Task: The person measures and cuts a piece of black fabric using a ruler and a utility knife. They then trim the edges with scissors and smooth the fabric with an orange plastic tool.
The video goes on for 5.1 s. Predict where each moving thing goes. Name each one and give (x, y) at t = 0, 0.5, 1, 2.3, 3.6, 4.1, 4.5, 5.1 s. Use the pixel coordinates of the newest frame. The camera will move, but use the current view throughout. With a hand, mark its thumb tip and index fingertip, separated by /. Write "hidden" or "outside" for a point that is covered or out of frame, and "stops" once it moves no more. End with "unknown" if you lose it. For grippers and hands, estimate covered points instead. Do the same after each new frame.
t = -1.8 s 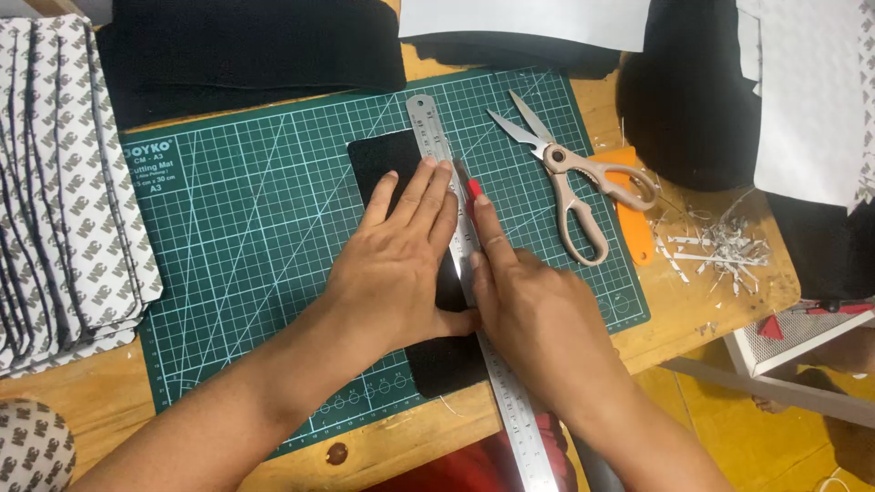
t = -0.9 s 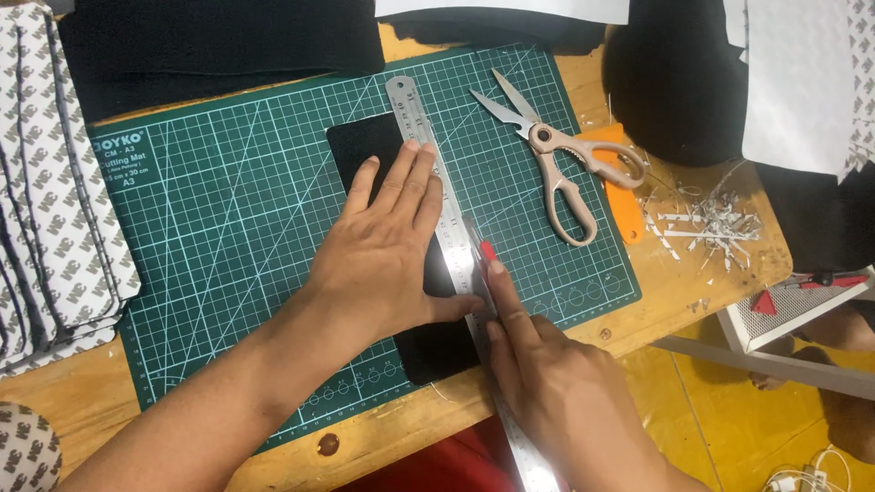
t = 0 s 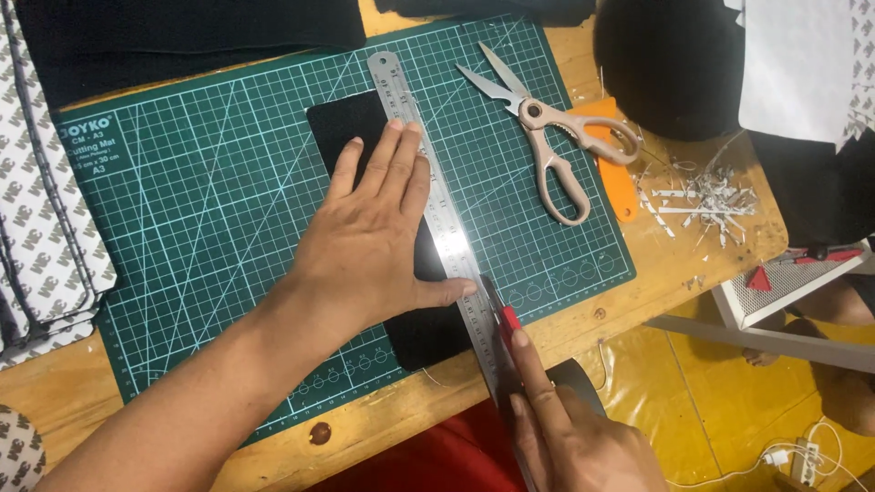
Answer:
black fabric piece with white backing: (416, 249) (416, 249) (417, 250) (391, 237) stops
red utility knife: (517, 335) (531, 373) (539, 399) (550, 272) (583, 233) stops
thin white paper strip: hidden hidden hidden (491, 152) (464, 215) (570, 166) outside (677, 214)
left hand: (478, 291)/(425, 151) (475, 291)/(425, 151) (475, 291)/(424, 153) (490, 242)/(488, 177) (463, 228)/(483, 204) (456, 214)/(468, 155) (453, 225)/(453, 206) (449, 227)/(449, 214)
right hand: (515, 408)/(521, 339) (537, 435)/(538, 376) (551, 457)/(549, 398) (577, 315)/(570, 254) (471, 218)/(459, 188) (582, 181)/(574, 162) (517, 51)/(513, 29) (706, 219)/(710, 192)

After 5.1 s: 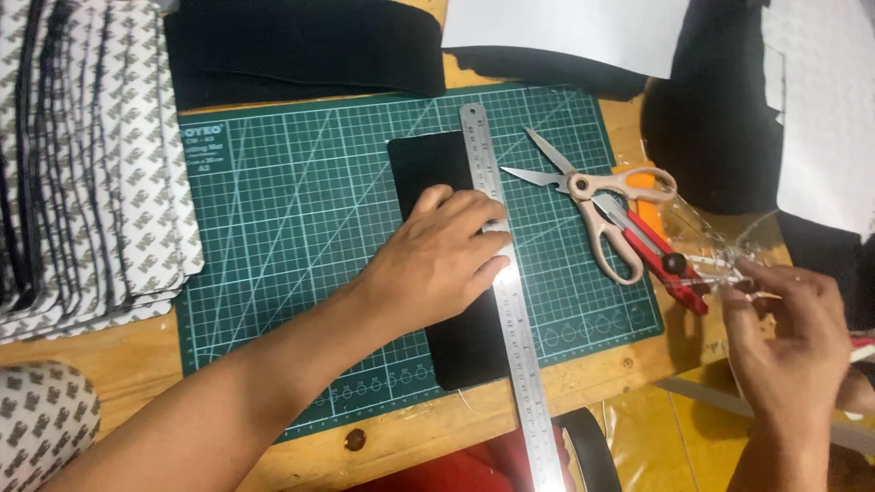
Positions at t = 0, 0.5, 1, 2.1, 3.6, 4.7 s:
steel ruler: (511, 301) (511, 301) (511, 301) (513, 301) (500, 290) (499, 285)
left hand: (504, 262)/(504, 250) (501, 259)/(503, 243) (479, 226)/(475, 211) (452, 277)/(433, 215) (388, 244)/(388, 205) (426, 252)/(370, 169)
right hand: (738, 287)/(744, 263) (754, 270)/(763, 257) (790, 282)/(786, 245) (507, 157)/(538, 180) (550, 165)/(536, 143) (571, 205)/(593, 192)

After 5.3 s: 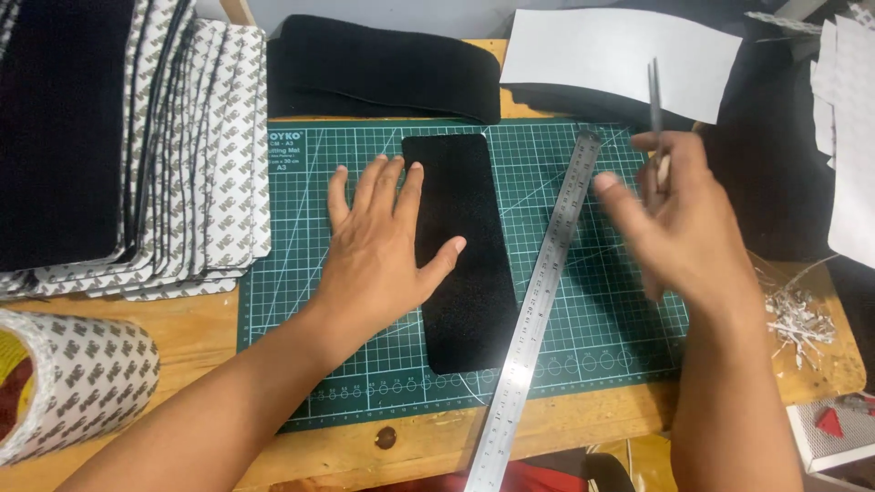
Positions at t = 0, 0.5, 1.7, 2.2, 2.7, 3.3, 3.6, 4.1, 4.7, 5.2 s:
black fabric piece with white backing: (463, 251) (463, 251) (441, 261) (434, 258) (407, 233) (383, 256) (388, 296) (388, 305) (386, 303) (385, 297)
steel ruler: (537, 301) (537, 301) (537, 301) (537, 301) (522, 308) (565, 299) stops
beige-handled scissors: (659, 167) (520, 173) (564, 121) (596, 131) (533, 209) (575, 206) (586, 136) (533, 167) (556, 144) (497, 157)
left hand: (459, 237)/(417, 170) (443, 224)/(414, 167) (392, 167)/(383, 145) (408, 175)/(409, 151) (364, 130)/(362, 118) (369, 144)/(371, 131) (409, 188)/(412, 172) (406, 202)/(399, 194) (393, 194)/(382, 188) (386, 183)/(400, 160)
right hand: (605, 183)/(632, 153) (486, 198)/(524, 185) (544, 133)/(544, 112) (567, 145)/(567, 148) (506, 234)/(547, 226) (566, 233)/(592, 233) (561, 157)/(549, 162) (512, 188)/(533, 183) (551, 187)/(547, 141) (546, 259)/(493, 188)

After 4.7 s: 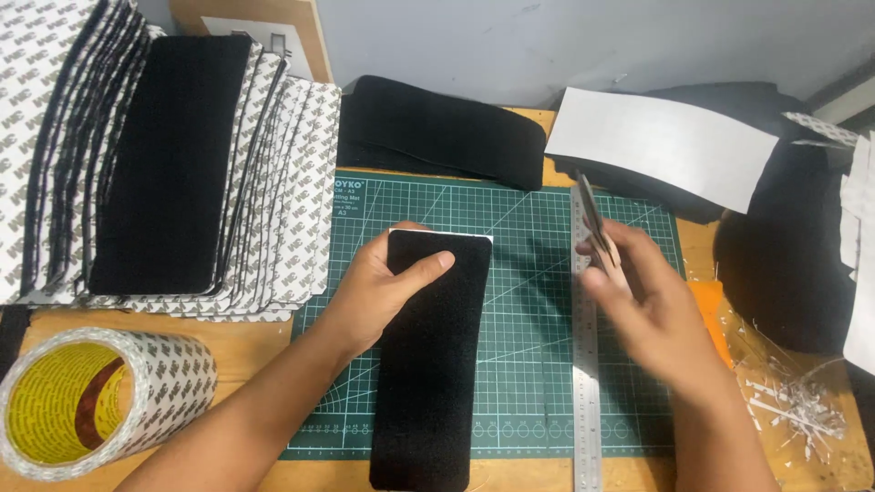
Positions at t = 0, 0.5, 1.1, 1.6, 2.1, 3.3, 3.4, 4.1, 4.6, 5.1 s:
beige-handled scissors: (604, 250) (558, 264) (524, 270) (517, 269) (516, 267) (519, 269) (520, 270) (529, 279) (540, 275) (548, 253)
left hand: (446, 259)/(436, 252) (444, 254)/(456, 230) (445, 253)/(459, 234) (450, 256)/(460, 245) (450, 258)/(462, 244) (451, 259)/(457, 259) (452, 259)/(459, 259) (454, 268)/(460, 265) (445, 265)/(450, 250) (457, 280)/(463, 255)
right hand: (592, 276)/(591, 230) (587, 354)/(538, 268) (552, 349)/(514, 280) (544, 350)/(512, 276) (541, 349)/(508, 274) (544, 343)/(517, 271) (544, 343)/(519, 271) (554, 347)/(525, 278) (571, 337)/(536, 277) (568, 316)/(544, 266)

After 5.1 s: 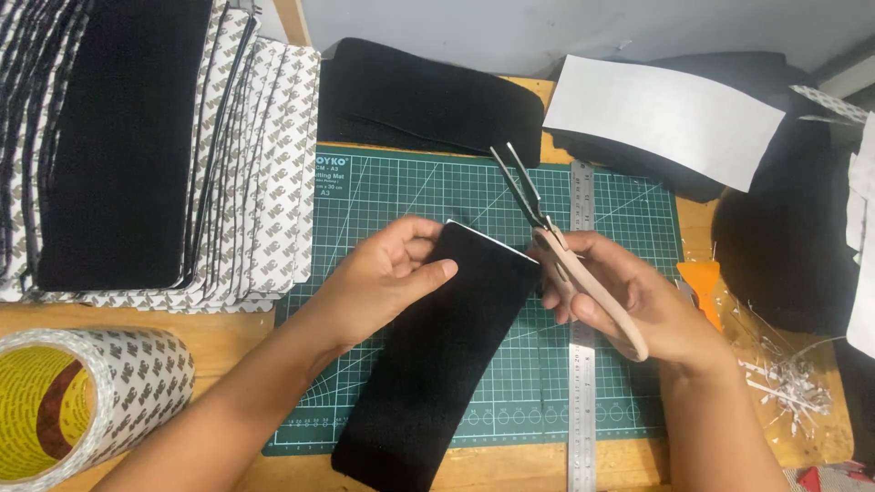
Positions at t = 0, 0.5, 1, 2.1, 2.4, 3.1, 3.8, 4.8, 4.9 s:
black fabric piece with white backing: (429, 354) (401, 351) (391, 336) (393, 339) (392, 339) (391, 338) (390, 338) (377, 351) (376, 351)
beige-handled scissors: (550, 239) (526, 275) (549, 274) (537, 281) (535, 280) (534, 279) (533, 276) (530, 287) (532, 289)
left hand: (452, 268)/(457, 239) (434, 254)/(441, 242) (431, 236)/(437, 229) (432, 237)/(436, 231) (433, 237)/(438, 232) (431, 236)/(437, 231) (430, 235)/(435, 230) (446, 259)/(453, 263) (446, 261)/(453, 262)
right hand: (572, 307)/(544, 252) (559, 344)/(521, 275) (583, 345)/(543, 282) (570, 351)/(532, 290) (570, 350)/(533, 286) (566, 344)/(533, 289) (567, 341)/(535, 284) (572, 356)/(529, 295) (574, 358)/(530, 298)

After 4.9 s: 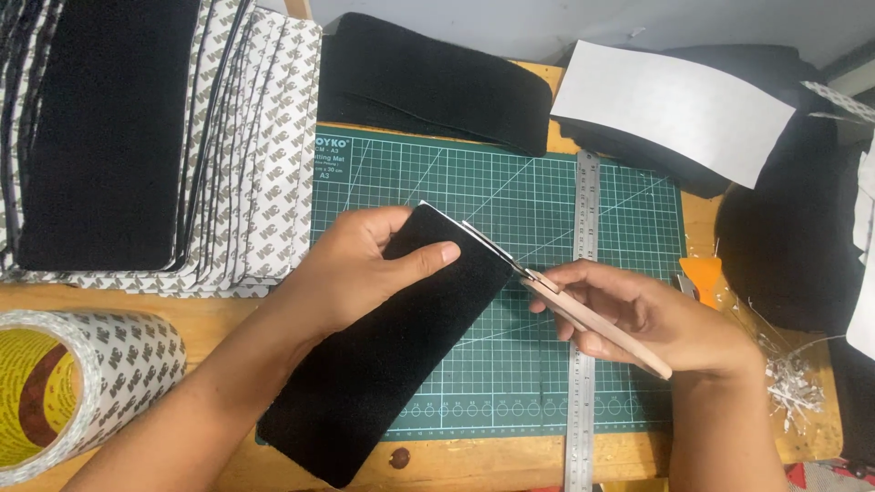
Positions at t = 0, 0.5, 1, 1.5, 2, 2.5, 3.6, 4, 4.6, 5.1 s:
black fabric piece with white backing: (379, 342) (378, 341) (377, 340) (376, 340) (375, 339) (375, 337) (384, 340) (379, 341) (398, 369) (404, 393)
beige-handled scissors: (539, 282) (538, 278) (534, 276) (534, 277) (533, 277) (529, 271) (568, 256) (581, 295) (561, 280) (543, 309)
left hand: (453, 250)/(460, 252) (452, 245)/(458, 254) (448, 245)/(455, 251) (450, 244)/(457, 253) (447, 244)/(449, 253) (444, 239)/(454, 248) (444, 238)/(438, 260) (437, 239)/(428, 261) (470, 280)/(432, 308) (489, 316)/(438, 332)
right hand: (580, 353)/(536, 291) (580, 352)/(537, 290) (569, 340)/(535, 287) (567, 341)/(533, 286) (563, 340)/(534, 280) (561, 335)/(534, 274) (597, 323)/(560, 262) (622, 362)/(579, 297) (596, 347)/(554, 284) (579, 373)/(534, 310)

